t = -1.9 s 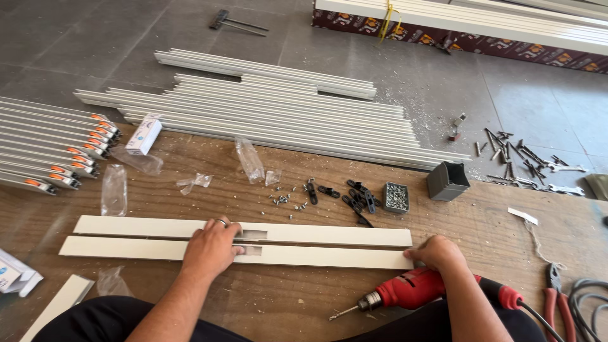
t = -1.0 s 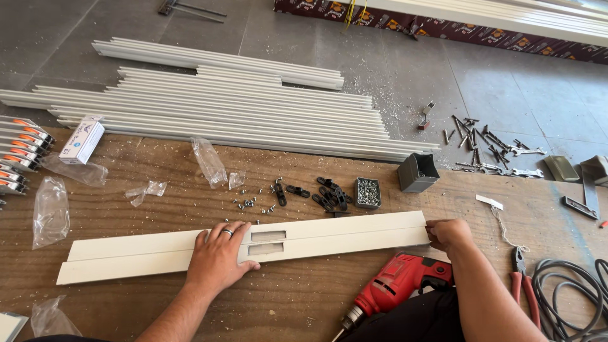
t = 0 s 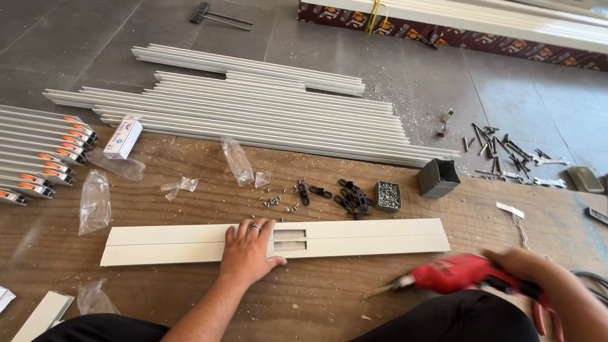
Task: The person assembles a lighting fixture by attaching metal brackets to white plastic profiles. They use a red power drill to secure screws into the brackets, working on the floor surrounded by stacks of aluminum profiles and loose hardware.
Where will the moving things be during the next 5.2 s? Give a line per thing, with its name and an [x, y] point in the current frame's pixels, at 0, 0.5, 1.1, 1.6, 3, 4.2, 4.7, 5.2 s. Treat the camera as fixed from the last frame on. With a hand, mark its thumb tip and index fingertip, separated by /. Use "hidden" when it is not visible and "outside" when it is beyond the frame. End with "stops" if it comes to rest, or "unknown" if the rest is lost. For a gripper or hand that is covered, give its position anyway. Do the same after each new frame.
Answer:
white slotted profile: [275, 231] [279, 245] [298, 236] [299, 235] [300, 236] [295, 232] [277, 233] [297, 163]
white slotted profile: [275, 249] [290, 258] [303, 251] stops
red power drill: [456, 274] [473, 281] [498, 292] stops
left hand: [284, 264]/[270, 218] [282, 271]/[271, 220] [138, 236]/[125, 232] [112, 239]/[129, 232] [124, 248]/[126, 236] [265, 243]/[259, 218] [263, 226]/[266, 215] [254, 182]/[250, 163]
right hand: [480, 250]/[500, 275] [428, 245]/[438, 238] [329, 260]/[342, 222] [322, 266]/[331, 222] [324, 266]/[331, 222] [330, 261]/[334, 244] [323, 255]/[335, 239] [314, 248]/[337, 211]

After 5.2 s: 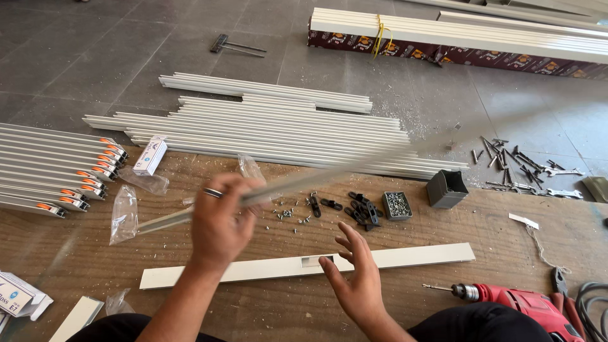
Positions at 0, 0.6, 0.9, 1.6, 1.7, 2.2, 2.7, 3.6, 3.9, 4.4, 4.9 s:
white slotted profile: [304, 181] [218, 235] [257, 240] [281, 273] [281, 273] [281, 273] [281, 273] [306, 239] [300, 240] [293, 242] [287, 244]
white slotted profile: [308, 265] [308, 265] [309, 269] [293, 274] [310, 257] [170, 222] [253, 269] [280, 266] stops
left hand: [264, 198]/[260, 181] [280, 236]/[280, 238] [298, 256]/[295, 258] [306, 285]/[299, 258] [312, 269]/[305, 238] [233, 220]/[222, 221] [281, 274]/[272, 278] [305, 282]/[287, 236] [306, 283]/[284, 236] stops
right hand: [322, 261]/[344, 225] [386, 240]/[384, 217] [394, 253]/[391, 226] [465, 213]/[486, 200] [510, 218]/[541, 215] [345, 273]/[346, 234] [401, 273]/[398, 253] [460, 254]/[451, 239] [459, 251]/[449, 242] [459, 249]/[450, 241] [451, 231]/[439, 228]

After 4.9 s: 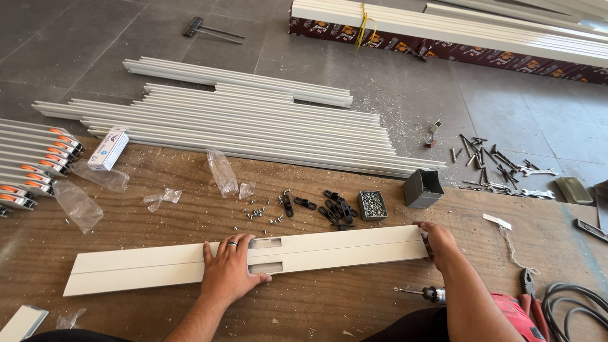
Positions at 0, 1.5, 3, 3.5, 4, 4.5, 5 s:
white slotted profile: [250, 246] [262, 246] stops
white slotted profile: [248, 265] [263, 266] stops
small white Eagle Boss box: hidden hidden [278, 277] [280, 289] [288, 259] [280, 288] [278, 302]
left hand: [272, 283]/[249, 235] outside [289, 295]/[281, 253] [283, 274]/[272, 245] [263, 261]/[270, 256] [283, 306]/[279, 276] [284, 322]/[279, 310]
right hand: [425, 228]/[413, 224] [368, 225]/[372, 216] [298, 278]/[298, 266] [295, 279]/[291, 258] [315, 253]/[311, 245] [290, 285]/[285, 274] [286, 308]/[277, 287]

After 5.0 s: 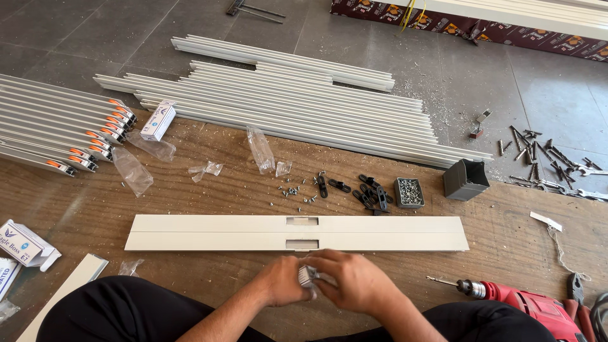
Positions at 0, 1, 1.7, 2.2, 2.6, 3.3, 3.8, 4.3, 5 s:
small white Eagle Boss box: [308, 277] [310, 261] [187, 195] [62, 205] stops
long clear plastic sleeve: hidden hidden [342, 217] [307, 235] [313, 230] [316, 231] [308, 242] [305, 238] [312, 246]
cream sliding window lock: hidden hidden [348, 217] [309, 233] [314, 225] [317, 230] [307, 248] [299, 243] [314, 259]
left hand: [312, 297]/[307, 286] [308, 282]/[306, 242] [206, 215]/[175, 180] [294, 243]/[293, 231] [292, 233]/[291, 228] [286, 235]/[290, 231] [285, 233]/[289, 235] [272, 231]/[280, 235] [290, 237]/[292, 238]
right hand: [317, 283]/[309, 262] [321, 259]/[321, 254] [378, 222]/[367, 223] [344, 235]/[332, 237] [343, 232]/[338, 232] [352, 226]/[346, 230] [336, 246]/[336, 243] [346, 246]/[342, 236] [348, 246]/[336, 240]

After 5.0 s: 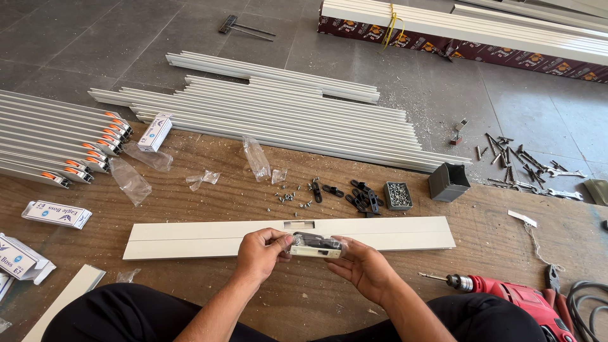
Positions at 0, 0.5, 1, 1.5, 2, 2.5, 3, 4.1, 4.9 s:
long clear plastic sleeve: [312, 243] [320, 245] [344, 193] [329, 181] [243, 173] [195, 191] stops
cream sliding window lock: [316, 250] [323, 254] [347, 201] [364, 193] [362, 199] stops
small clear screw packet: hidden hidden hidden hidden [342, 188] [345, 189] [312, 223] [308, 228] [298, 227]
left hand: [289, 238]/[290, 240] [302, 242]/[296, 249] [325, 192]/[321, 196] [307, 181]/[312, 178] [223, 179]/[223, 167] [252, 209]/[238, 188] [310, 224]/[310, 227] [306, 229]/[306, 230] [298, 218]/[301, 222]
right hand: [345, 245]/[333, 241] [349, 238]/[332, 238] [369, 191]/[358, 188] [381, 192]/[378, 192] [372, 190]/[375, 184] [340, 190]/[347, 186] [316, 226]/[318, 225] [312, 230]/[316, 227] [302, 228]/[305, 224]

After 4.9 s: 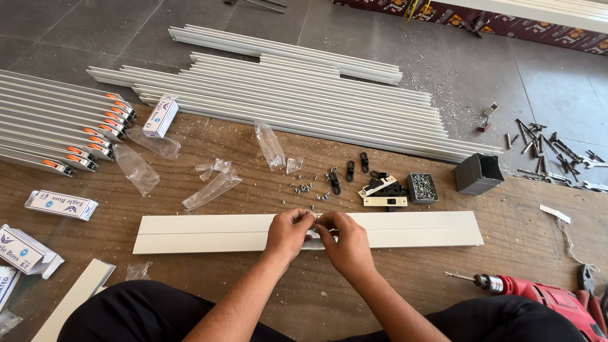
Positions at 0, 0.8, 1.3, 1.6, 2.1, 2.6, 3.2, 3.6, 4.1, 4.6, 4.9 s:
cream sliding window lock: [385, 201] [385, 201] [385, 201] [385, 201] [385, 201] [385, 201] [385, 201] [385, 201] [383, 202] [379, 199] [337, 224]
small clear screw packet: [314, 224] [303, 192] [300, 184] [298, 183] [295, 184] [296, 178] [296, 174] [196, 173] [155, 203] stops
left hand: [313, 213]/[317, 217] [291, 195]/[291, 174] [291, 188]/[294, 183] [289, 187]/[291, 183] [295, 190]/[291, 179] [295, 190]/[292, 172] [292, 183]/[292, 176] [216, 170]/[221, 170] [260, 195]/[255, 190] [298, 225]/[293, 210] [307, 230]/[303, 222]
right hand: [319, 225]/[322, 220] [312, 187]/[314, 187] [310, 187]/[310, 184] [308, 186]/[309, 180] [306, 186]/[306, 182] [302, 188]/[303, 182] [310, 180]/[311, 176] [383, 190]/[384, 185] [398, 206]/[405, 196] [401, 203]/[398, 197] [365, 225]/[361, 220]

